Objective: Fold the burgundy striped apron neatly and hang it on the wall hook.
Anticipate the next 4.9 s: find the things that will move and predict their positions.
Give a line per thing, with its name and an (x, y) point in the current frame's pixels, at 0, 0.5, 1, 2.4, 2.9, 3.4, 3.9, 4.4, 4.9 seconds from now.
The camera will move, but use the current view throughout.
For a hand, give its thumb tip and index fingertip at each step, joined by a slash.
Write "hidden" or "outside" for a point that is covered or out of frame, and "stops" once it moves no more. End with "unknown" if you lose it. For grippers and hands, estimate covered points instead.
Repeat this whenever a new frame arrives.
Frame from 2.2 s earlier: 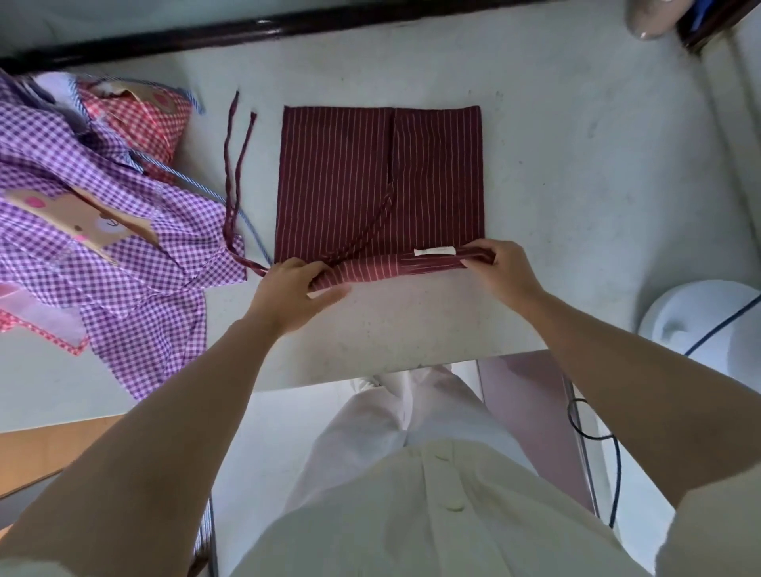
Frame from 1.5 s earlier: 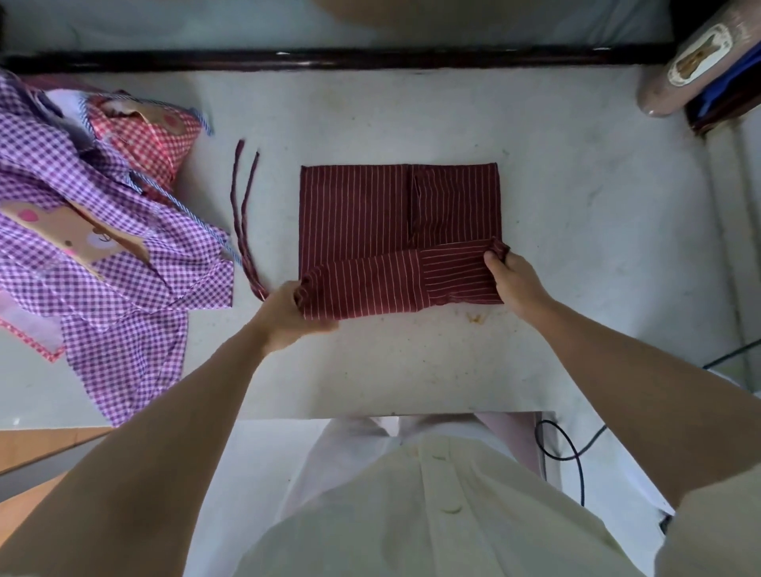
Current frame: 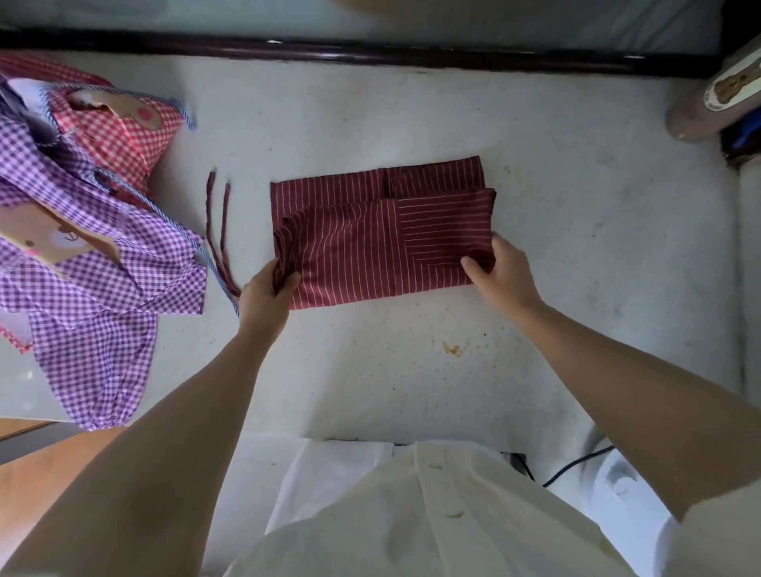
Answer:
burgundy striped apron: (384, 236) (385, 229) (381, 223) (390, 246) (388, 216) (384, 224) (392, 222) stops
left hand: (295, 271)/(294, 267) (283, 248)/(279, 241) (303, 235)/(290, 210) (360, 325)/(361, 261) (339, 246)/(344, 258) (333, 243)/(331, 259) (390, 265)/(392, 226) (389, 273)/(369, 211) (354, 267)/(368, 230)
right hand: (469, 251)/(469, 243) (478, 213)/(481, 208) (474, 219)/(479, 230) (460, 298)/(424, 261) (417, 240)/(424, 225) (428, 219)/(435, 233) (446, 221)/(459, 201) (395, 234)/(404, 198) (416, 285)/(413, 226)

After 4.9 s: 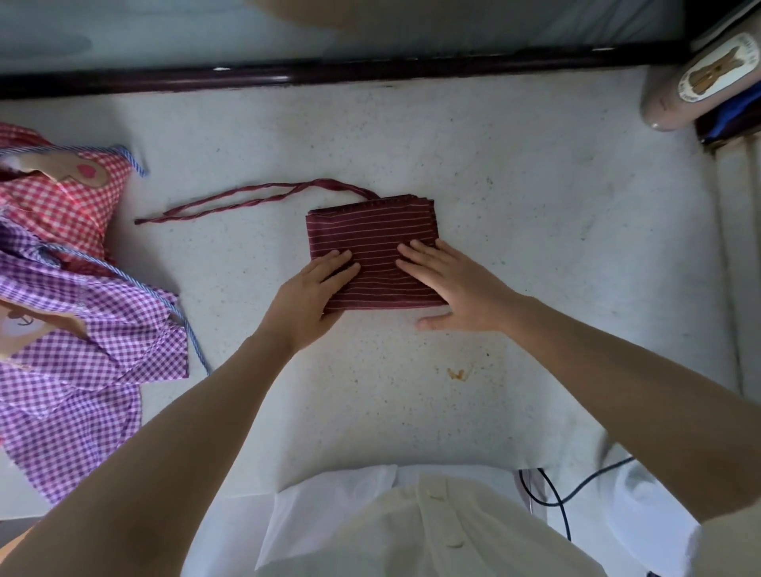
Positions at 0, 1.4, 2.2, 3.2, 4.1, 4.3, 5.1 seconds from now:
burgundy striped apron: (375, 252) (382, 220) (345, 311) (326, 308) (359, 295) (357, 305) (386, 318)
left hand: (344, 305)/(354, 264) (372, 231)/(368, 224) (362, 323)/(340, 300) (343, 317)/(320, 305) (277, 293)/(322, 269) (275, 287)/(307, 280) (350, 263)/(361, 268)
right hand: (412, 318)/(400, 254) (431, 233)/(438, 201) (408, 280)/(408, 293) (381, 298)/(381, 296) (374, 295)/(359, 289) (371, 304)/(361, 294) (387, 295)/(390, 284)

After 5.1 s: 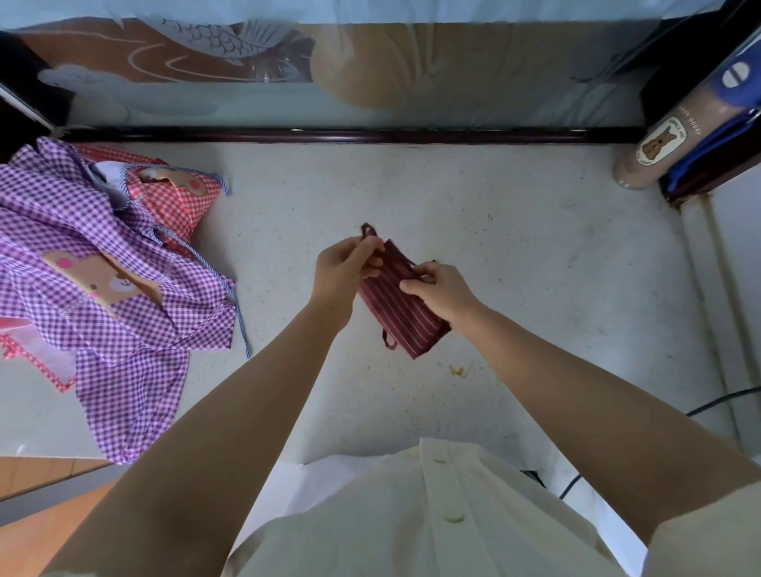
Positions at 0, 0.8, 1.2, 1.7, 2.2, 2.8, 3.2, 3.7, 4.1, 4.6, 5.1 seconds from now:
burgundy striped apron: (398, 297) (396, 278) (395, 281) (397, 265) (389, 256) (394, 262) (387, 262) (389, 275) (376, 271) (362, 281) (383, 286)
left hand: (375, 244)/(382, 250) (379, 248)/(386, 238) (397, 268)/(398, 246) (359, 266)/(374, 268) (385, 266)/(381, 248) (388, 252)/(387, 245) (379, 253)/(383, 250) (389, 270)/(400, 274) (369, 266)/(377, 265) (357, 274)/(357, 271) (387, 286)/(382, 273)
right hand: (401, 283)/(404, 278) (404, 268)/(403, 266) (404, 271)/(410, 245) (411, 259)/(403, 237) (406, 264)/(416, 240) (404, 267)/(406, 249) (402, 262)/(395, 254) (379, 273)/(364, 272) (398, 275)/(389, 293) (405, 271)/(401, 292) (374, 275)/(384, 275)

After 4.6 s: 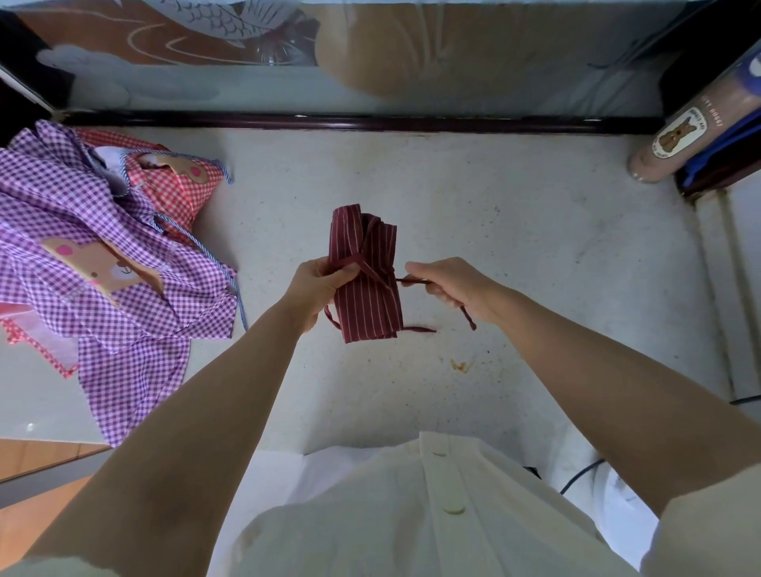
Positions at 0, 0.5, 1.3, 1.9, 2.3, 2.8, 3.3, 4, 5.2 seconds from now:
burgundy striped apron: (364, 274) (386, 279) (390, 273) (410, 295) (404, 307) (408, 306) (408, 305) (411, 300) (414, 303)
left hand: (359, 267)/(359, 263) (389, 279)/(384, 266) (389, 261)/(384, 256) (395, 274)/(397, 292) (408, 294)/(414, 302) (399, 295)/(418, 291) (422, 301)/(420, 297) (428, 291)/(422, 298) (413, 291)/(416, 293)
right hand: (408, 265)/(404, 286) (376, 268)/(386, 268) (407, 242)/(396, 256) (427, 269)/(427, 286) (417, 282)/(424, 302) (438, 302)/(442, 311) (416, 292)/(414, 300) (422, 287)/(420, 268) (424, 293)/(431, 284)

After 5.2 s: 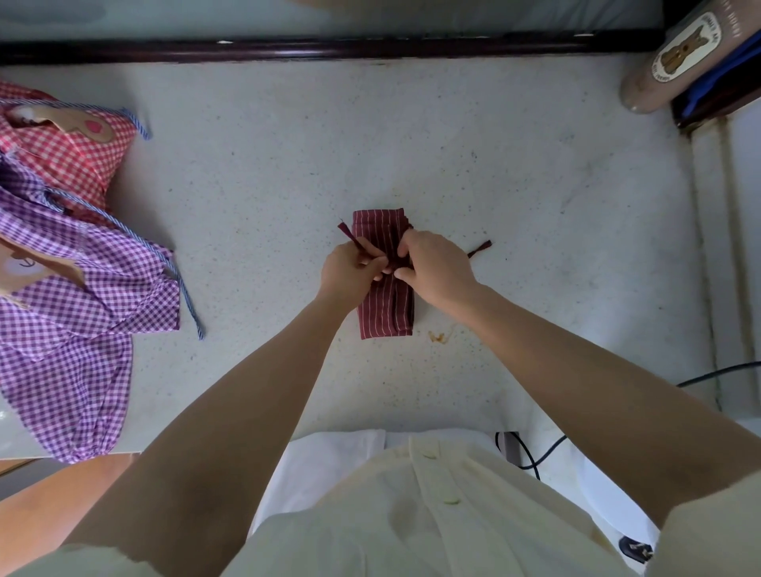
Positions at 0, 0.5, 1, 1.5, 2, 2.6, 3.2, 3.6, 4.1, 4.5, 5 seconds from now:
burgundy striped apron: (384, 274) (385, 274) (383, 276) (383, 274) (384, 275) (378, 266) (369, 269) (367, 270) (369, 271) (370, 271) (374, 263)
left hand: (382, 261)/(385, 263) (383, 260)/(388, 263) (385, 260)/(387, 265) (384, 256)/(386, 262) (383, 258)/(383, 267) (378, 265)/(377, 274) (387, 251)/(387, 264) (381, 264)/(381, 267) (373, 264)/(375, 264) (371, 272)/(374, 267) (366, 279)/(361, 281)
right hand: (395, 262)/(403, 250) (399, 264)/(410, 277) (401, 270)/(409, 265) (396, 264)/(393, 244) (407, 244)/(407, 242) (418, 253)/(418, 256) (403, 249)/(409, 252) (383, 257)/(385, 256) (383, 256)/(382, 255) (385, 262)/(380, 267) (419, 262)/(415, 251)

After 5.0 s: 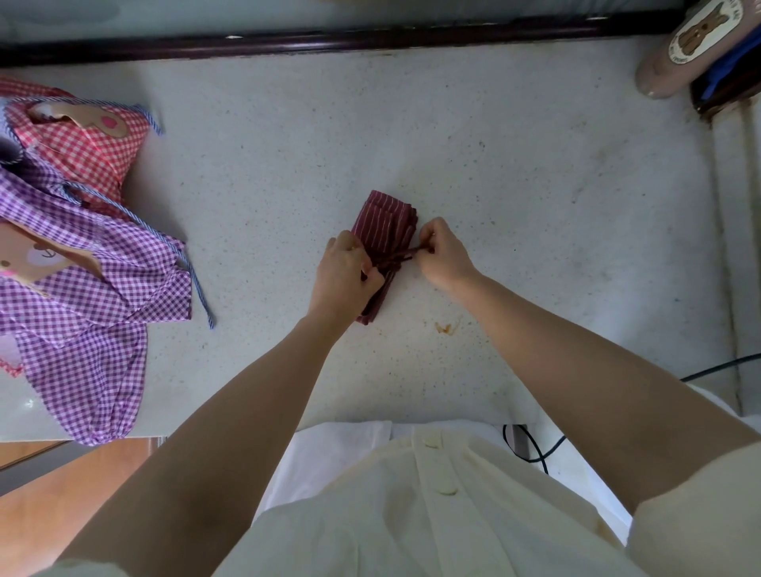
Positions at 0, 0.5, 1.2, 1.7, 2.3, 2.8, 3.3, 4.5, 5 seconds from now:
burgundy striped apron: (380, 253) (379, 261) (499, 174) hidden hidden hidden hidden hidden hidden
left hand: (372, 270)/(367, 272) (365, 257)/(342, 244) (469, 180)/(470, 156) unknown
right hand: (426, 252)/(421, 242) (374, 251)/(387, 243) (520, 163)/(526, 151) unknown

